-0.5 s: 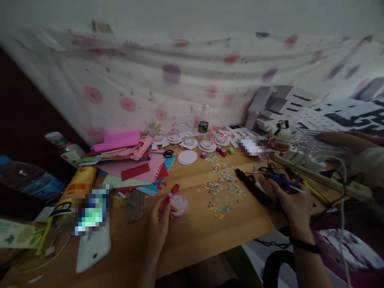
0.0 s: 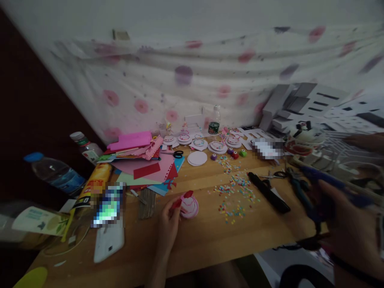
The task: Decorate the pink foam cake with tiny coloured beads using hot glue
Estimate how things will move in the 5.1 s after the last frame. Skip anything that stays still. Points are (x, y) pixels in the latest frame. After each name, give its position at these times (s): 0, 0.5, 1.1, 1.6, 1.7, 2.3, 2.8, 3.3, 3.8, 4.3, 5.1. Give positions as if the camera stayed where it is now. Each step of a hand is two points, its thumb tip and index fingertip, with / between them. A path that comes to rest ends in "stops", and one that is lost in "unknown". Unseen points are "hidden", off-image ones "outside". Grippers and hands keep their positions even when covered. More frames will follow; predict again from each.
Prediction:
blue hot glue gun: (333, 188) (292, 199) (234, 214) (228, 216) (222, 215) (217, 211) (218, 212) (219, 213) (219, 213) (219, 214) (235, 204)
blue tweezers: hidden hidden (243, 203) (233, 205) (226, 205) (219, 201) (220, 202) (220, 203) hidden hidden hidden
left hand: (181, 200)/(181, 199) (171, 215)/(164, 213) (240, 259)/(240, 249) (186, 219)/(176, 211) (189, 214)/(176, 204) (188, 210)/(184, 202) (188, 210)/(183, 201) (188, 210)/(182, 200) (188, 211)/(182, 201) (188, 210)/(182, 200) (189, 213)/(181, 206)

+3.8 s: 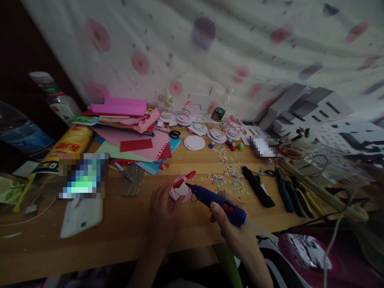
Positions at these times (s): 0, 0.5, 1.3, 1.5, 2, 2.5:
blue hot glue gun: (219, 203) (220, 205) (236, 196) (291, 197) (292, 187) (295, 193)
right hand: (210, 201)/(211, 212) (209, 201)/(215, 215) (234, 193)/(229, 202) (286, 189)/(274, 200) (284, 180)/(279, 191) (366, 209)/(320, 204)

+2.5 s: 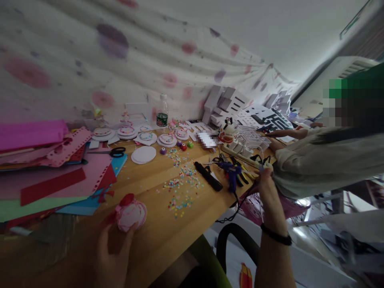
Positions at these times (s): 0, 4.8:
left hand: (134, 225)/(120, 217) (141, 231)/(117, 217)
right hand: (264, 166)/(247, 172) (181, 211)/(181, 215)

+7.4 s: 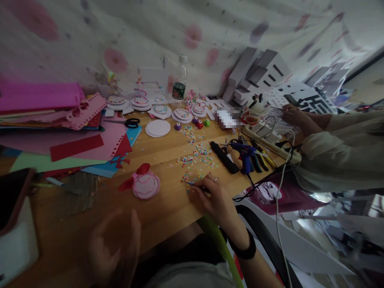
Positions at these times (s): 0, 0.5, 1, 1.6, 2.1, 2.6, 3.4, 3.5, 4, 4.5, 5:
blue tweezers: (197, 186) (179, 206) (188, 193) (204, 187) (208, 181) (214, 174) (225, 178) (226, 178) (221, 178) (213, 180) (205, 187)
right hand: (194, 186)/(193, 190) (193, 210)/(180, 206) (198, 196)/(189, 195) (193, 187)/(190, 191) (201, 178)/(202, 189) (205, 170)/(208, 179) (216, 172)/(212, 177) (217, 173)/(216, 182) (211, 175)/(212, 173) (209, 179)/(208, 185) (200, 187)/(199, 193)

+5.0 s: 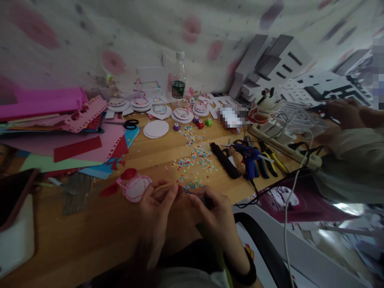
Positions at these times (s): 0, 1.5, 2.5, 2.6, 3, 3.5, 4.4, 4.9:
blue tweezers: (196, 194) (188, 187) (143, 190) stops
left hand: (177, 184)/(165, 183) (168, 202)/(173, 196) (148, 194)/(137, 181) (148, 194)/(136, 182) (147, 193)/(134, 184) stops
right hand: (189, 195)/(189, 201) (187, 187)/(191, 198) (137, 191)/(148, 203) (139, 191)/(148, 203) (142, 190)/(149, 200) (141, 190)/(148, 200) stops

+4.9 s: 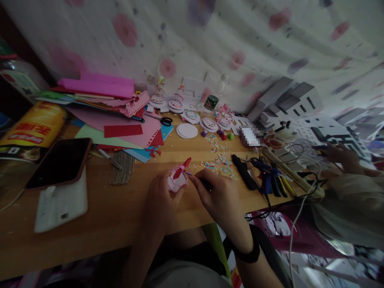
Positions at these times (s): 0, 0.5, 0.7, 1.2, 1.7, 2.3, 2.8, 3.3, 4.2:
blue hot glue gun: (266, 170) (266, 170) (266, 170) (266, 170) (270, 172) (304, 176) (224, 194) (221, 194) (220, 194)
blue tweezers: (196, 177) (205, 177) (218, 182) hidden hidden hidden (248, 219) (245, 219) (244, 219)
right hand: (192, 178)/(194, 185) (202, 178)/(203, 186) (220, 184)/(220, 193) (281, 180)/(280, 195) (266, 173)/(268, 175) (280, 173)/(280, 175) (220, 197)/(217, 207) (215, 197)/(217, 209) (211, 197)/(218, 209)

